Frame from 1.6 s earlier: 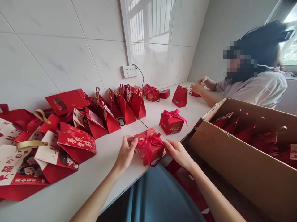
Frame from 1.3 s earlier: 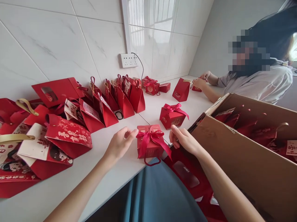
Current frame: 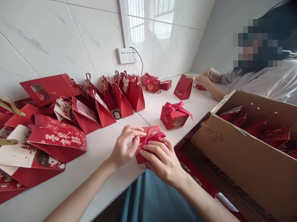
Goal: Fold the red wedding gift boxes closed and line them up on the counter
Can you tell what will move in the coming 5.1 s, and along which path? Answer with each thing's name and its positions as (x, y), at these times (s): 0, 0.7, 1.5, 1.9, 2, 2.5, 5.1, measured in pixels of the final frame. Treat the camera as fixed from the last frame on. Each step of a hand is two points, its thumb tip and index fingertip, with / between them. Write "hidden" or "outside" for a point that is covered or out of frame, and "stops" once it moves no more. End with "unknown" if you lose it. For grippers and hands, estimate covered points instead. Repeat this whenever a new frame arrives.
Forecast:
red gift box with gold characters and ribbon bow: (148, 142) (151, 144) (152, 144) (152, 144) (153, 144) (160, 138) outside
left hand: (138, 136)/(146, 136) (139, 138)/(152, 142) (142, 135)/(142, 132) (142, 137)/(133, 148) (142, 137)/(136, 148) (150, 146)/(149, 151) unknown
right hand: (145, 156)/(140, 152) (150, 169)/(144, 166) (178, 131)/(180, 147) (160, 129)/(169, 141) (165, 130)/(169, 139) (157, 155)/(174, 125) outside

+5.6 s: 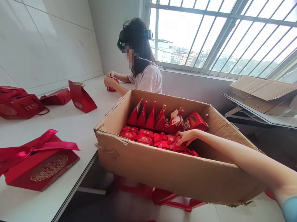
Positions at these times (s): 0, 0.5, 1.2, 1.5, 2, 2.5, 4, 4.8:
red hexagonal gift box with gold emblem and ribbon bow: (39, 163) (39, 163) (35, 174) outside outside outside outside outside

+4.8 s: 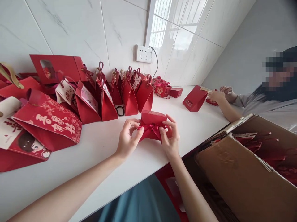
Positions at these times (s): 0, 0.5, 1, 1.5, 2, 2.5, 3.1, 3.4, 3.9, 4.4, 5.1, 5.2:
right hand: (161, 128)/(162, 124) (164, 127)/(163, 132) (163, 128)/(162, 127) (162, 129)/(161, 128) (161, 129)/(162, 126) (161, 129)/(162, 126) (162, 129)/(162, 126) (162, 129)/(162, 126) (162, 130)/(162, 126) (163, 130)/(162, 126) (166, 125)/(164, 133) (167, 125)/(164, 133)

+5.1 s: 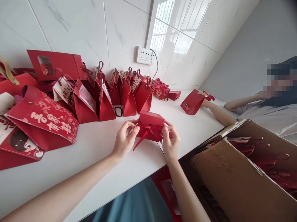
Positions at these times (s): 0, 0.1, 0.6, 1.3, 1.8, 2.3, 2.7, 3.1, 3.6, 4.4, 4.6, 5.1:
red hexagonal gift box with gold emblem and ribbon bow: (151, 126) (151, 127) (151, 127) (144, 128) (147, 131) (148, 132) (150, 133) (150, 132) (149, 131) (149, 131) (150, 130) (156, 127)
left hand: (139, 126)/(135, 131) (139, 126)/(135, 131) (140, 125)/(135, 131) (133, 123)/(129, 128) (134, 125)/(130, 131) (135, 126)/(131, 132) (138, 128)/(134, 133) (138, 127)/(134, 133) (136, 125)/(133, 130) (135, 124)/(133, 127) (134, 125)/(133, 125) (147, 142)/(139, 115)
right hand: (165, 127)/(162, 134) (165, 127)/(162, 134) (166, 126)/(163, 132) (141, 142)/(160, 116) (141, 147)/(161, 116) (158, 149)/(163, 124) (165, 134)/(163, 137) (167, 132)/(163, 137) (145, 144)/(165, 118) (143, 146)/(163, 119) (146, 144)/(165, 119) (175, 133)/(171, 119)

